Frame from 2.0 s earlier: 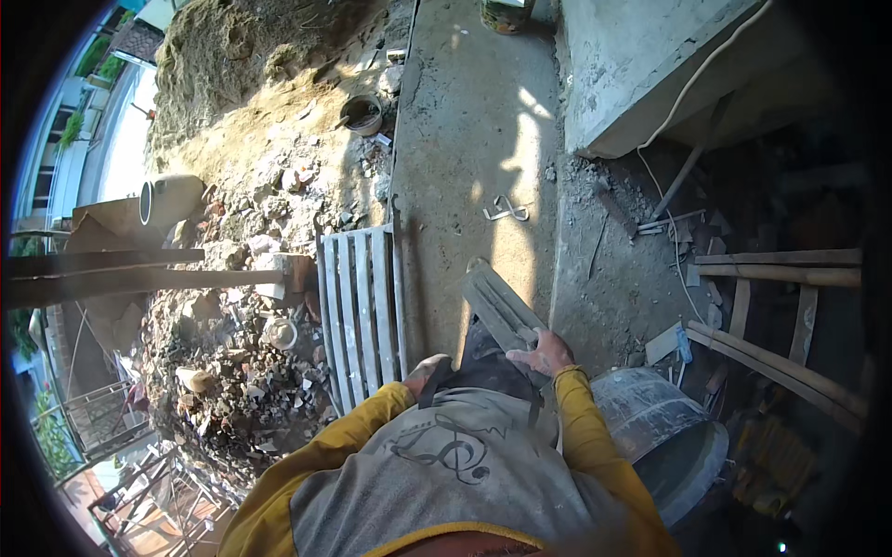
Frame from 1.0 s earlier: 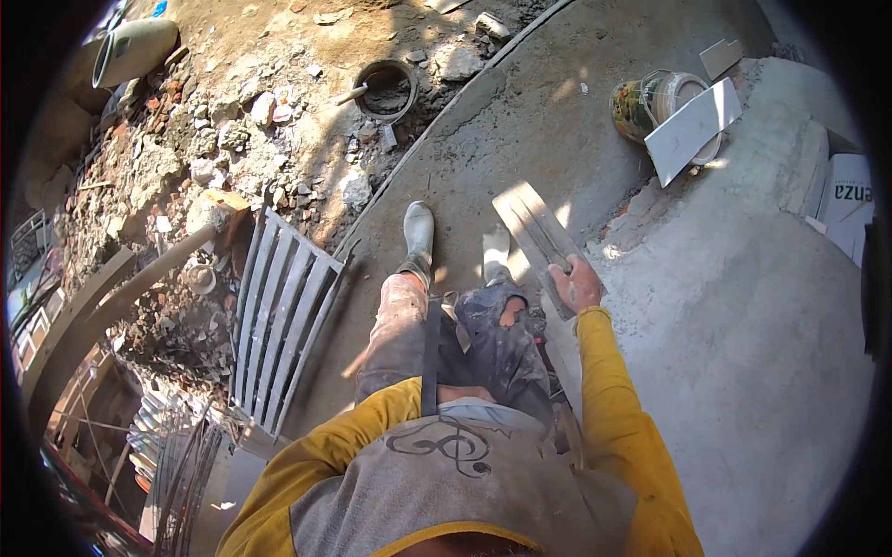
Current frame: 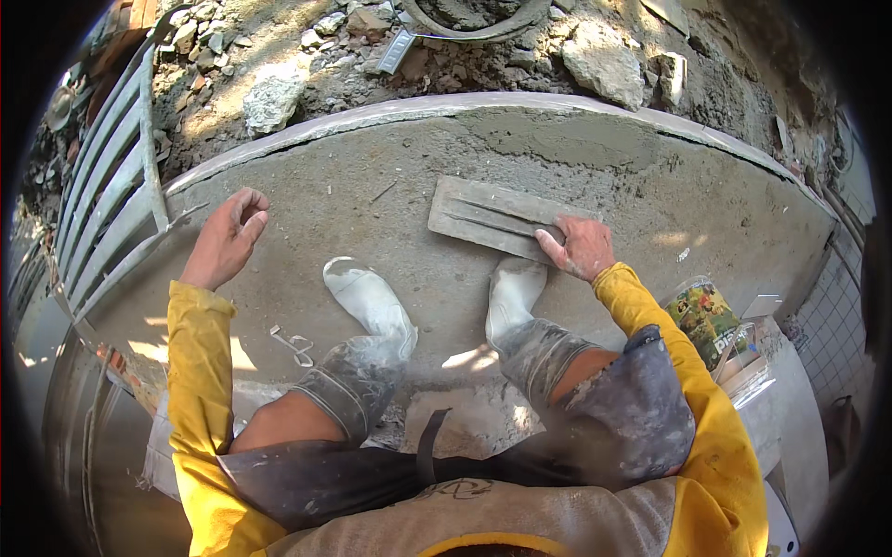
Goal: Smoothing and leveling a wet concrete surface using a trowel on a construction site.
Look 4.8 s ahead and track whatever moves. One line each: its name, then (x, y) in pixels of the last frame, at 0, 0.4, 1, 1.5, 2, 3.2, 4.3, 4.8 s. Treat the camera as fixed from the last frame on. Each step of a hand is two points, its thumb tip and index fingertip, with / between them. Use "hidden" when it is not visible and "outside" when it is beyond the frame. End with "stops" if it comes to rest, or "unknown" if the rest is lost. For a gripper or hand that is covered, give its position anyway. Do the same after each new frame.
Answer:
gray rectangular concrete float trowel: (513, 221) (510, 190) (500, 159) (576, 121) (680, 162) (633, 142) (518, 201) (554, 171)
left hand: (262, 219)/(259, 211) (264, 144)/(261, 130) (393, 325)/(414, 277) (393, 324)/(418, 276) (320, 314)/(334, 259) (344, 321)/(371, 273) (356, 343)/(378, 297) (360, 335)/(380, 291)
right hand: (538, 237)/(557, 230) (524, 208)/(543, 203) (508, 178)/(527, 174) (578, 140)/(592, 147) (681, 165)/(687, 178) (629, 153)/(638, 159) (536, 202)/(552, 194) (564, 196)/(577, 189)

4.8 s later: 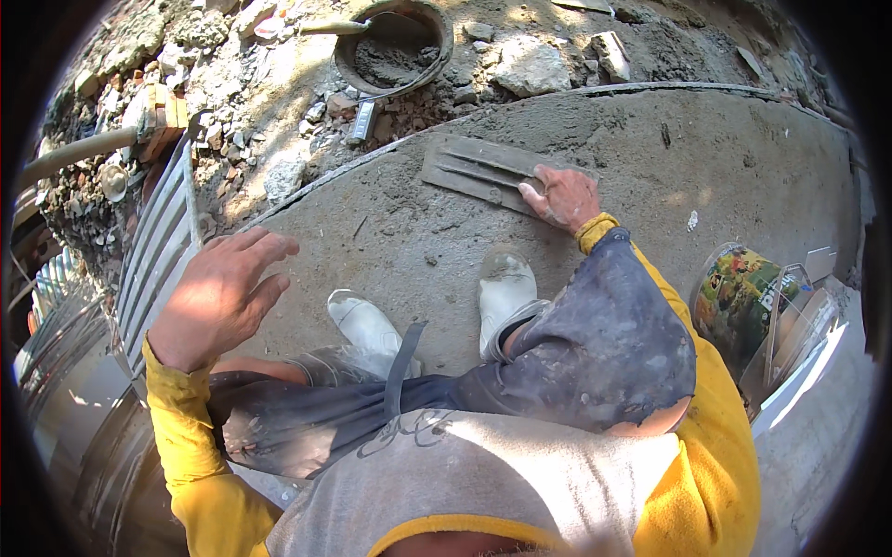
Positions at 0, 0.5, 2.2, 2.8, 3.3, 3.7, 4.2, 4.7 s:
gray rectangular concrete float trowel: (509, 178) (632, 174) (614, 125) (603, 123) (599, 119) (593, 124) (587, 124) (586, 115)
left hand: (279, 288)/(291, 253) (288, 286)/(301, 252) (311, 293)/(323, 258) (308, 298)/(322, 261) (305, 298)/(318, 262) (300, 295)/(314, 259) (292, 299)/(306, 264) (290, 299)/(301, 265)
right hand: (525, 197)/(541, 188) (631, 188)/(649, 198) (612, 134)/(624, 125) (603, 131)/(616, 121) (598, 127)/(611, 116) (594, 128)/(605, 116) (589, 129)/(602, 116) (586, 124)/(599, 110)

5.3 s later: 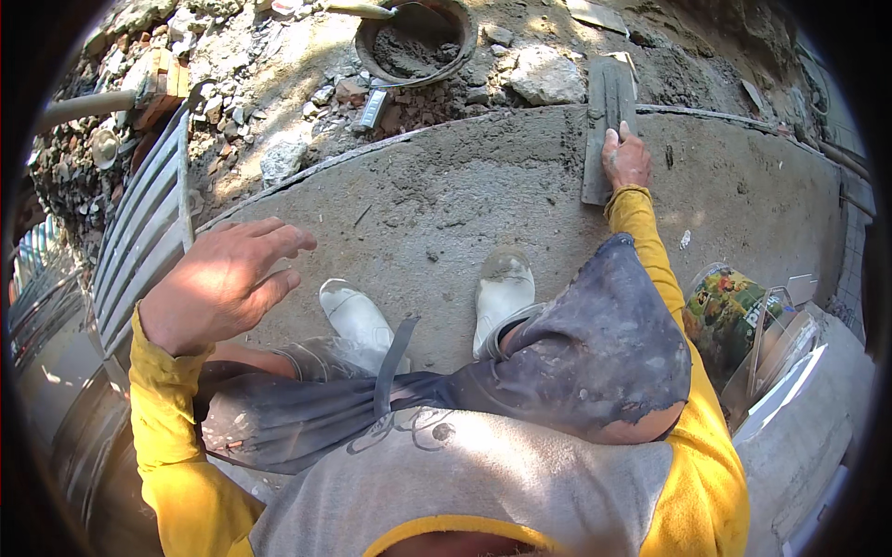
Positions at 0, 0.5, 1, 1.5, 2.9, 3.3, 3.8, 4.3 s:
gray rectangular concrete float trowel: (609, 128) (579, 124) (594, 129) (560, 125) (589, 138) (558, 137) (501, 137) (501, 137)
left hand: (285, 279)/(307, 238) (291, 268)/(311, 232) (297, 263)/(320, 228) (297, 258)/(319, 223) (300, 270)/(321, 235) (303, 271)/(326, 235) (301, 267)/(323, 230) (301, 261)/(324, 220)
right hand: (610, 133)/(622, 123) (586, 133)/(598, 122) (590, 133)/(601, 120) (560, 132)/(572, 118) (579, 142)/(591, 129) (552, 145)/(565, 129) (510, 146)/(521, 128) (505, 152)/(509, 129)

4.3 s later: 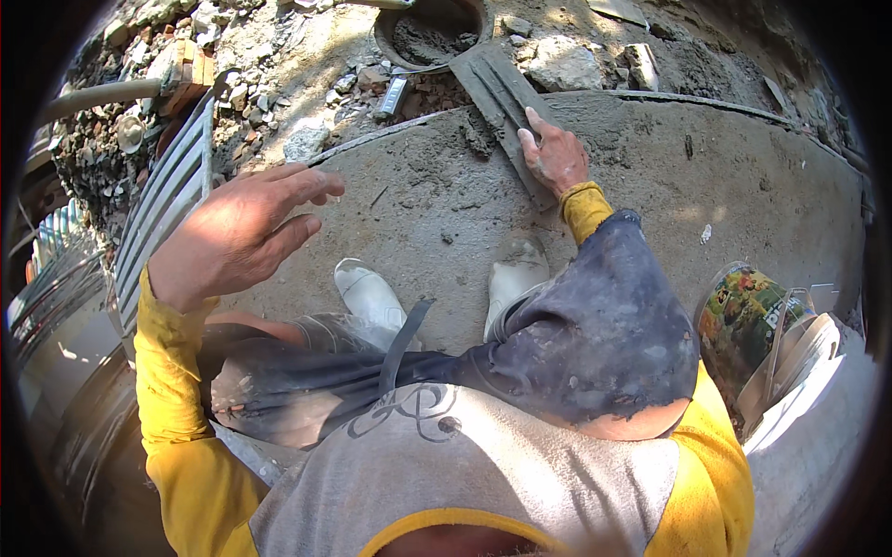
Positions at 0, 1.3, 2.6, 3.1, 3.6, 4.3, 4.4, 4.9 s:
gray rectangular concrete float trowel: (516, 121) (568, 116) (669, 150) (451, 154) (570, 129) (579, 120) (597, 127) (530, 133)
left hand: (306, 228)/(331, 190) (293, 241)/(313, 211) (292, 236)/(313, 204) (306, 238)/(326, 204) (264, 241)/(277, 210) (240, 238)/(258, 203) (245, 236)/(262, 201) (271, 244)/(290, 211)
right hand: (520, 135)/(525, 114) (571, 122)/(583, 110) (672, 148)/(683, 146) (470, 167)/(472, 145) (565, 140)/(574, 123) (575, 130)/(587, 114) (592, 132)/(606, 118) (543, 146)/(553, 126)

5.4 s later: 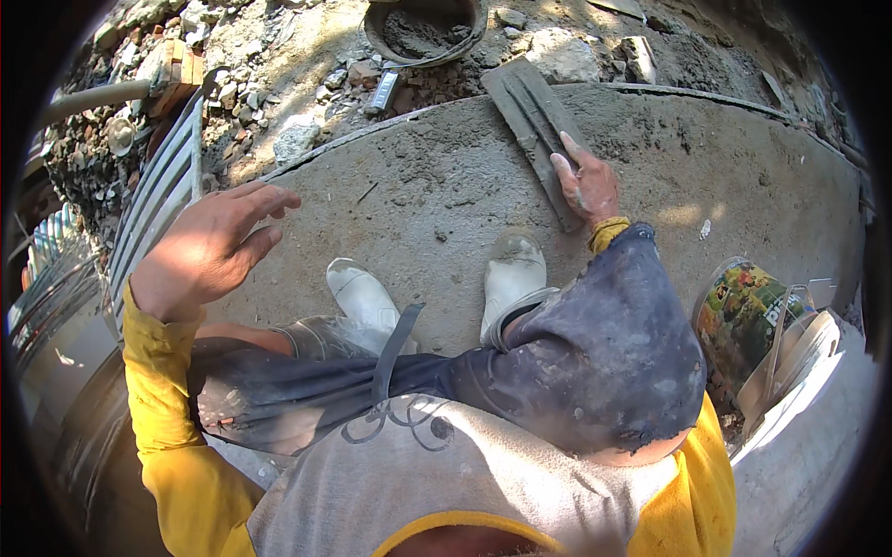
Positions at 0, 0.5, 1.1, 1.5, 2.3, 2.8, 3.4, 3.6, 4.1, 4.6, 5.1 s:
gray rectangular concrete float trowel: (545, 139) (507, 192) (515, 199) (522, 187) (564, 186) (581, 183) (607, 157) (597, 166) (582, 167) (563, 158) (540, 155)
left hand: (266, 237)/(288, 203) (268, 241)/(291, 205) (276, 234)/(300, 196) (282, 229)/(305, 194) (279, 231)/(301, 196) (275, 232)/(298, 197) (275, 231)/(299, 197) (271, 235)/(296, 199) (278, 236)/(303, 198) (278, 241)/(299, 203) (274, 243)/(295, 207)
right hand: (556, 159)/(565, 139) (526, 202)/(520, 182) (534, 206)/(525, 190) (540, 186)/(531, 172) (593, 187)/(585, 172) (608, 188)/(602, 173) (623, 172)/(624, 157) (601, 191)/(610, 167) (577, 191)/(586, 164) (562, 178)/(573, 153) (544, 176)/(552, 147)

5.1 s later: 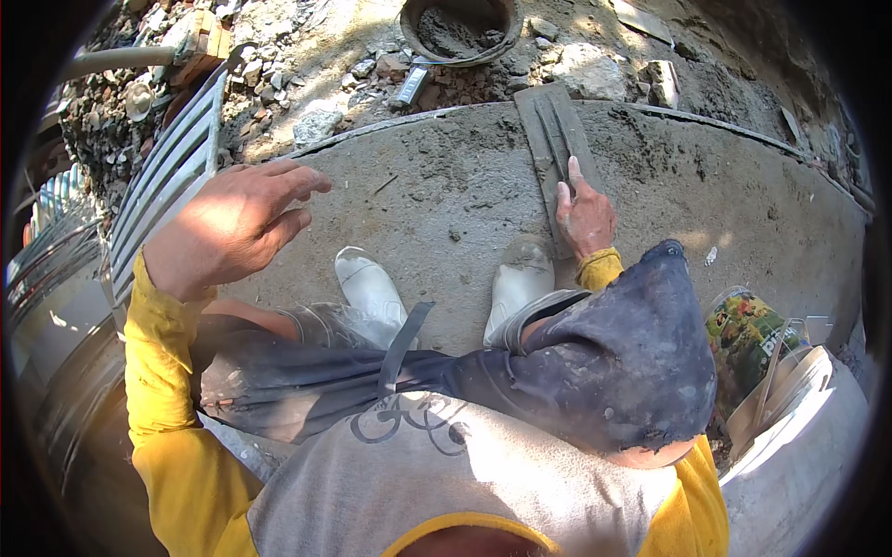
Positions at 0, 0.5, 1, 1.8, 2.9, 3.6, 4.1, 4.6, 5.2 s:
gray rectangular concrete float trowel: (559, 166) (555, 167) (533, 157) (609, 96) (514, 91) (485, 100) (558, 109) (693, 215) (625, 264)
left hand: (294, 223)/(319, 189) (287, 223)/(315, 190) (298, 226)/(325, 195) (308, 222)/(333, 196) (343, 201)/(372, 173) (309, 216)/(336, 186) (323, 208)/(349, 178) (640, 451)/(657, 429) unknown
right hand: (561, 187)/(572, 159) (559, 189)/(563, 161) (546, 175)/(550, 148) (601, 100)/(616, 91) (502, 103)/(517, 84) (481, 119)/(497, 95) (561, 116)/(578, 101) (695, 210)/(713, 212) (655, 267)/(685, 259)

